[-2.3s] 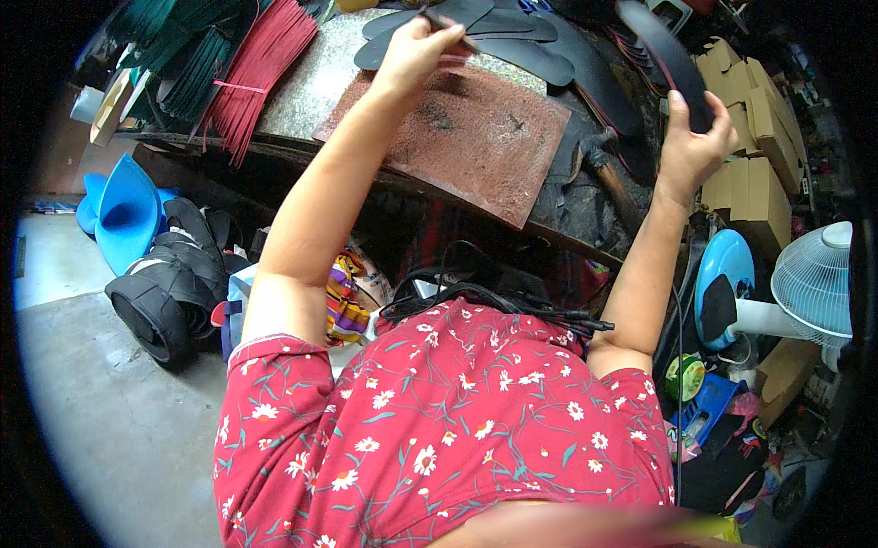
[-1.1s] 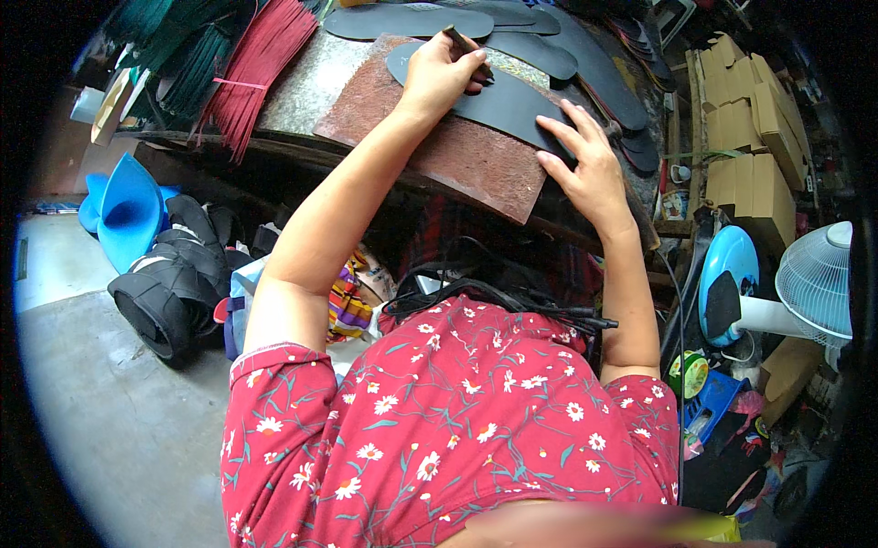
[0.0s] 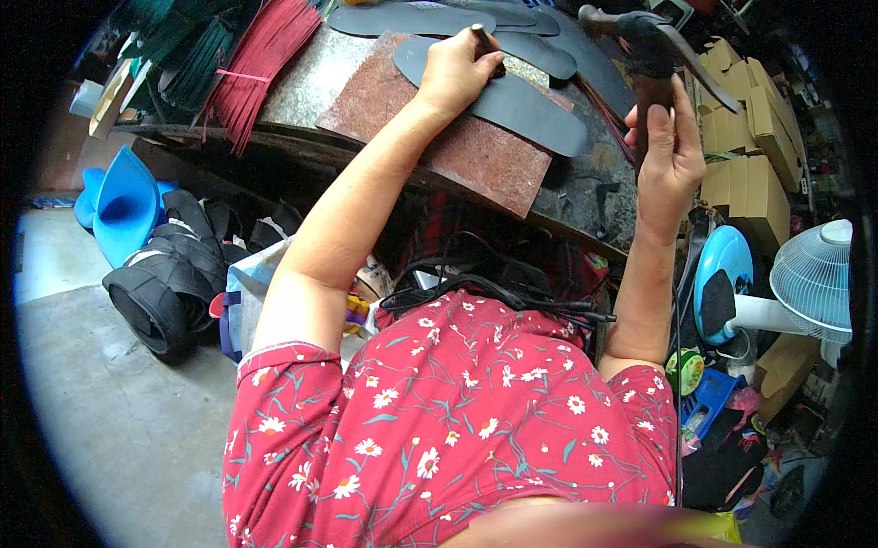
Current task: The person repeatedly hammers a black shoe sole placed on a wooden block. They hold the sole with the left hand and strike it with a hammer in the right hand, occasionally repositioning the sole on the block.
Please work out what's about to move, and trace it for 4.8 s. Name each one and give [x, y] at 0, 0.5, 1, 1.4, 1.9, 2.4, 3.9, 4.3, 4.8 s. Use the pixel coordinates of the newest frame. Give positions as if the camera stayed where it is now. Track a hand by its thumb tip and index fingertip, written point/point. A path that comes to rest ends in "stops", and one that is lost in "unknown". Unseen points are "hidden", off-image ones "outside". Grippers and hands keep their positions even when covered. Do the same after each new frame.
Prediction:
cobbler's hammer: [652, 66] [588, 109] [593, 84] [598, 108] [598, 115] [608, 91] [597, 121] stops
metal hole punch: [487, 47] [477, 47] [522, 64] [500, 54] [497, 53] [539, 75] [493, 51] [509, 55] [518, 61]
left hand: [500, 53]/[492, 44] [495, 47]/[491, 45] [523, 68]/[518, 55] [511, 59]/[503, 51] [515, 53]/[509, 52] [538, 80]/[536, 66] [507, 57]/[498, 50] [522, 62]/[514, 57] [530, 69]/[525, 65]
right hand: [652, 110]/[669, 74] [595, 136]/[605, 116] [600, 117]/[606, 92] [604, 132]/[613, 111] [603, 141]/[612, 118] [617, 128]/[628, 103] [605, 148]/[615, 126] [603, 145]/[613, 121] [610, 140]/[621, 119]

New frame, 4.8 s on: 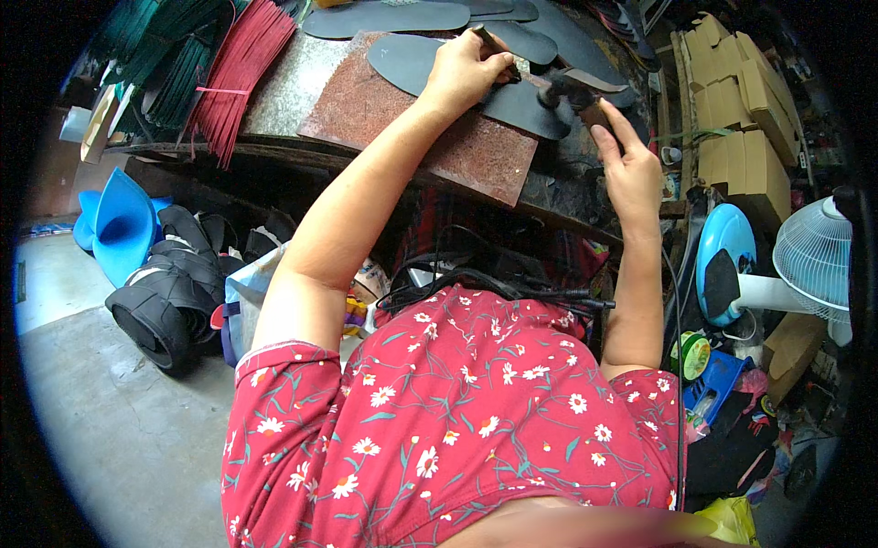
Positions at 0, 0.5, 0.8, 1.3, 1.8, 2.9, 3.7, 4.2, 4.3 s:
cobbler's hammer: [584, 101] [602, 88] [579, 100] [582, 89] [583, 98] [636, 75] [585, 95] [637, 77] [601, 75]
metal hole punch: [497, 49] [515, 53] [445, 21] [464, 41] [460, 39] [516, 56] [500, 47] [530, 62] [527, 64]
left hand: [509, 56]/[504, 53] [522, 62]/[512, 51] [463, 23]/[460, 22] [478, 46]/[471, 38] [475, 36]/[472, 35] [517, 64]/[512, 49] [506, 54]/[498, 42] [531, 70]/[523, 57] [532, 73]/[525, 60]
right hand: [597, 123]/[607, 100] [605, 122]/[614, 100] [589, 128]/[599, 105] [598, 118]/[611, 89] [590, 125]/[601, 101] [616, 116]/[636, 82] [596, 121]/[607, 96] [626, 118]/[646, 87] [602, 117]/[617, 87]

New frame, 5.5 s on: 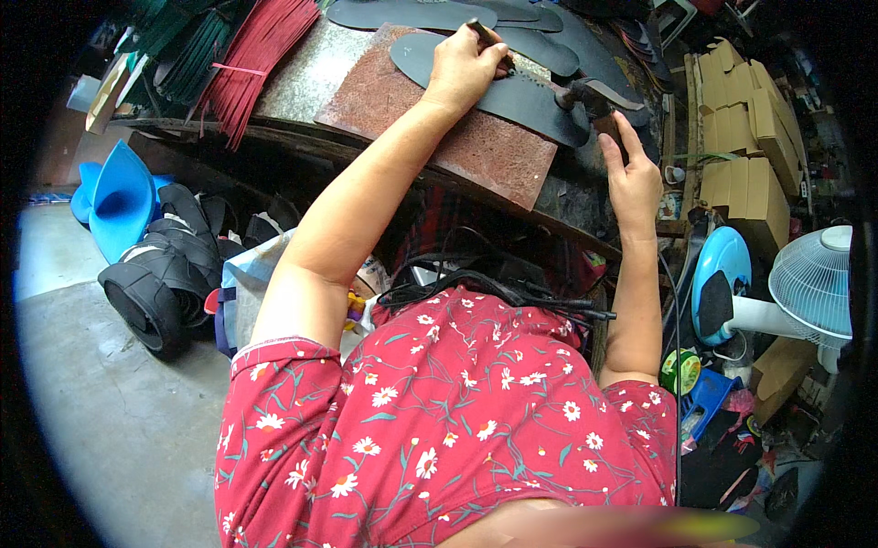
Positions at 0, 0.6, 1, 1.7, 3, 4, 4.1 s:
cobbler's hammer: [598, 108] [603, 103] [655, 92] [676, 96] [607, 89] [661, 92] [681, 98]
metal hole punch: [490, 44] [506, 48] [512, 49] [528, 58] stops
left hand: [510, 45]/[502, 44] [514, 54]/[510, 45] [529, 62]/[518, 51] [538, 68]/[532, 57] [524, 68]/[519, 56] [531, 65]/[521, 56] [535, 67]/[522, 56]
right hand: [602, 136]/[616, 117] [607, 131]/[623, 107] [649, 137]/[664, 111] [661, 138]/[681, 114] [611, 125]/[627, 103] [636, 136]/[658, 110] [650, 138]/[673, 111]

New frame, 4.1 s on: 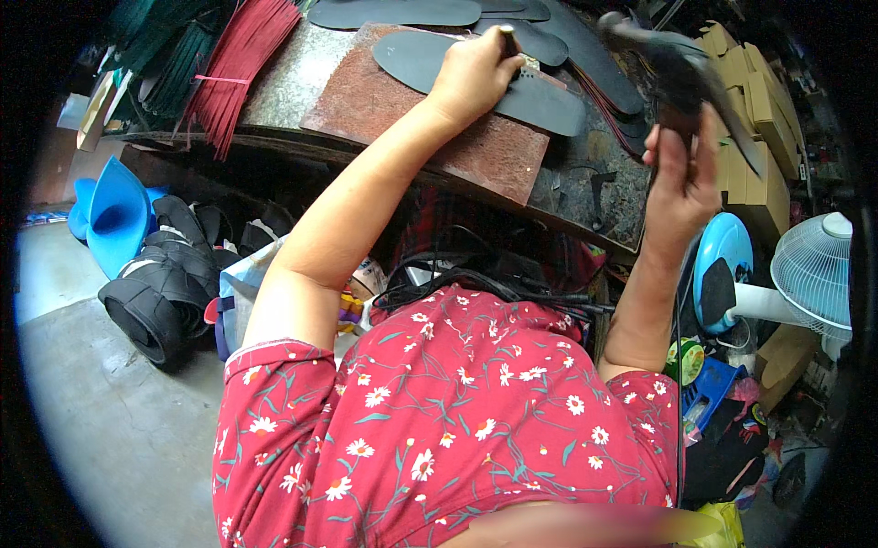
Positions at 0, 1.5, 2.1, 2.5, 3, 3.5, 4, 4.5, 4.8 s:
black shoe sole: [481, 84] [481, 85] [480, 86] [481, 85] [483, 84] [475, 65] [516, 19] [493, 15] [494, 12]
black shoe sole: [589, 56] [589, 56] [589, 56] [589, 56] [589, 56] [589, 56] [589, 56] [597, 47] [628, 44]
cobbler's hammer: [675, 85] [587, 93] [587, 93] [606, 78] [628, 131] [578, 127] stops
metal hole punch: [509, 47] [491, 41] [472, 31] [489, 39] [455, 21] [467, 26] outside outside outside
left hand: [522, 59]/[509, 47] [506, 48]/[496, 43] [497, 36]/[491, 35] [506, 50]/[490, 41] [475, 19]/[471, 16] [485, 34]/[482, 31] [515, 3]/outside outside outside
right hand: [644, 127]/[667, 98] [597, 119]/[610, 97] [592, 122]/[606, 100] [616, 117]/[632, 92] [620, 156]/[634, 128] [579, 102]/[570, 83] [572, 54]/[562, 33] [600, 90]/[617, 71] [634, 72]/[663, 62]

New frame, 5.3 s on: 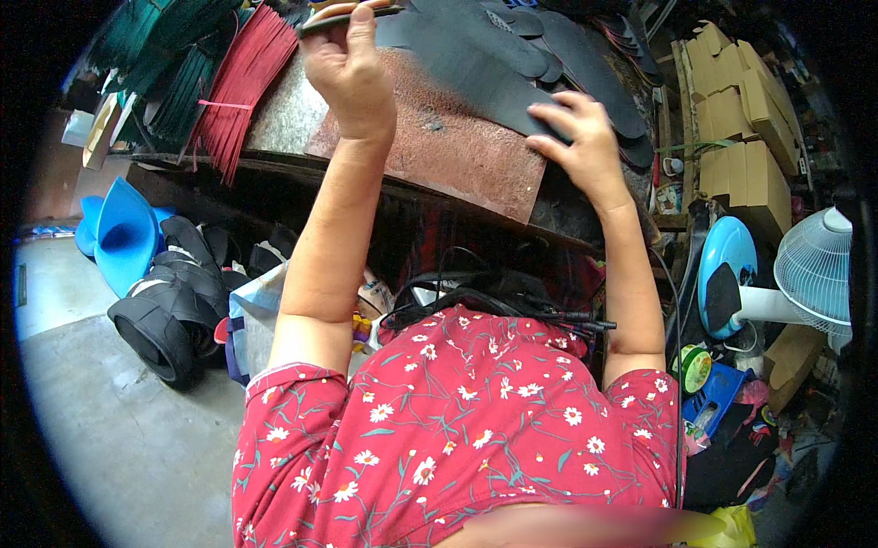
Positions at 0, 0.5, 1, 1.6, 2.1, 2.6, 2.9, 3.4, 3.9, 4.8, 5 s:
black shoe sole: [480, 77] [484, 102] stops
cobbler's hammer: [595, 143] [612, 144] [626, 145] [581, 81] [626, 70] [577, 106] [616, 80] [587, 92] [588, 108] [644, 95] [605, 94]
metal hole punch: [343, 19] [435, 64] [454, 52] [493, 61] [481, 52] [476, 53] [516, 64] [492, 54] [496, 55] [517, 60] [540, 75]
left hand: [371, 12]/[367, 10] [449, 63]/[447, 61] [473, 52]/[467, 50] [492, 62]/[485, 55] [494, 60]/[486, 51] [492, 56]/[483, 51] [515, 71]/[507, 60] [510, 64]/[500, 54] [511, 61]/[505, 58] [530, 74]/[524, 64] [543, 84]/[534, 72]
right hand: [543, 129]/[554, 101] [542, 149]/[544, 113] [630, 167]/[644, 157] [580, 107]/[593, 82] [609, 113]/[623, 88] [582, 126]/[595, 103] [605, 115]/[617, 91] [592, 123]/[605, 101] [592, 128]/[607, 110] [636, 133]/[651, 108] [612, 129]/[629, 108]

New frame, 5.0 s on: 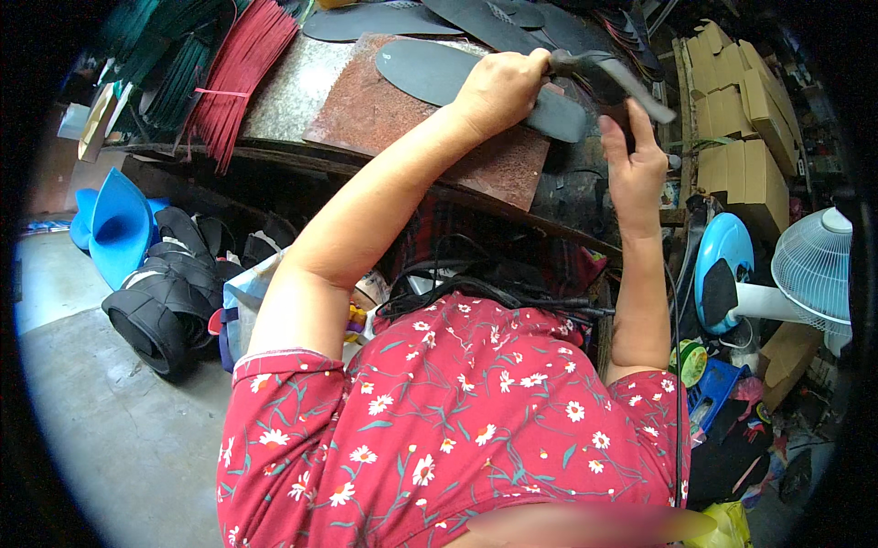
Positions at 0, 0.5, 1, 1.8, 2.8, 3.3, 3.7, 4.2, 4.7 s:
cobbler's hammer: [606, 85] [585, 101] [636, 62] [586, 77] [600, 95] [593, 104] [633, 86] [581, 97] [587, 73]
metal hole punch: [540, 66] [456, 37] [499, 47] [511, 50] [496, 45] [492, 46] [540, 64] [466, 40] [518, 58]
left hand: [544, 75]/[535, 63] [472, 37]/[467, 35] [502, 56]/[498, 41] [509, 56]/[501, 44] [514, 53]/[503, 47] [516, 51]/[508, 45] [540, 70]/[532, 58] [481, 40]/[476, 38] [506, 59]/[511, 46]
right hand: [613, 120]/[630, 100] [588, 123]/[605, 107] [605, 100]/[619, 77] [591, 112]/[605, 90] [605, 123]/[616, 105] [594, 122]/[609, 108] [613, 117]/[628, 99] [582, 118]/[598, 103] [594, 101]/[610, 80]

